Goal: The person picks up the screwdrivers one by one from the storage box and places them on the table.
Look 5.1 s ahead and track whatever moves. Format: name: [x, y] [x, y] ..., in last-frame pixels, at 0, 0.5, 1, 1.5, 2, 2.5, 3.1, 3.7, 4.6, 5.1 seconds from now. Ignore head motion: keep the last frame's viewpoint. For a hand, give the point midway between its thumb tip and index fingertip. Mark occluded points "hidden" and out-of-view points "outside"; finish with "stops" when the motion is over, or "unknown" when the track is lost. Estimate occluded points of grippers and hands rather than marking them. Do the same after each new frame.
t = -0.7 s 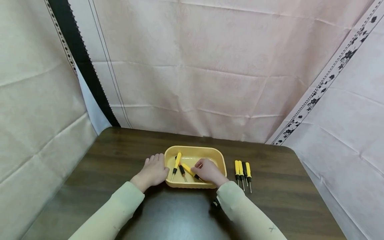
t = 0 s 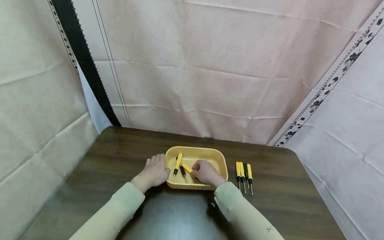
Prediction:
yellow-handled screwdriver: [191, 172] [191, 171] [194, 163] [206, 156] [230, 155] [241, 158] [257, 170] [256, 176] stops
right hand: [191, 171] [189, 173] [192, 164] [203, 152] [226, 150] [239, 154] [254, 165] [254, 172] stops

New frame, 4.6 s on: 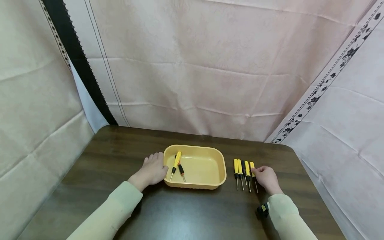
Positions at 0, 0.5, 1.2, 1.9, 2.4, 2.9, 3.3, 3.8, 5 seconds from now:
right hand: [252, 172] [253, 171] [253, 171] [253, 171] [249, 157] [223, 150] [202, 160] [195, 178] [193, 178]

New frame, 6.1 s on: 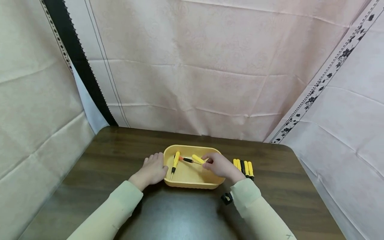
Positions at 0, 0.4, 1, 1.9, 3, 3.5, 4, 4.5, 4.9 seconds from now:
yellow-handled screwdriver: [203, 163] [203, 161] [204, 157] [229, 155] [261, 173] [258, 175] stops
right hand: [201, 163] [201, 163] [202, 159] [225, 151] [258, 171] stops

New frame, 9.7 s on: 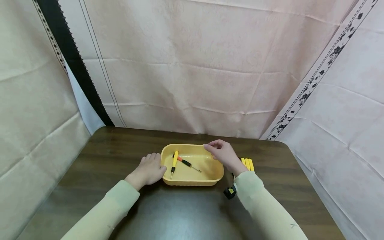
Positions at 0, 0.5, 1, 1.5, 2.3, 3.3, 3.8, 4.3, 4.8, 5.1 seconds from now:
orange and black screwdriver: [187, 163] [187, 163] [185, 162] [187, 161] [193, 154] [195, 155] [197, 154] [206, 150] [225, 146] [239, 151]
right hand: [205, 146] [186, 156] [183, 162] [186, 163] [190, 156] [193, 153] [196, 151] [204, 147] [223, 143] [237, 148]

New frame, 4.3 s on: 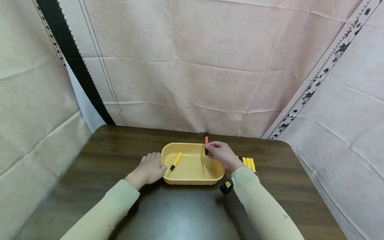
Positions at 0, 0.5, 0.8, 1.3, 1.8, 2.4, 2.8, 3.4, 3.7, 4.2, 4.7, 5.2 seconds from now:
orange and black screwdriver: [206, 149] [226, 145] [240, 150] [254, 161] [258, 165] [259, 172] stops
right hand: [205, 146] [224, 142] [238, 148] [252, 158] [255, 164] [256, 171] stops

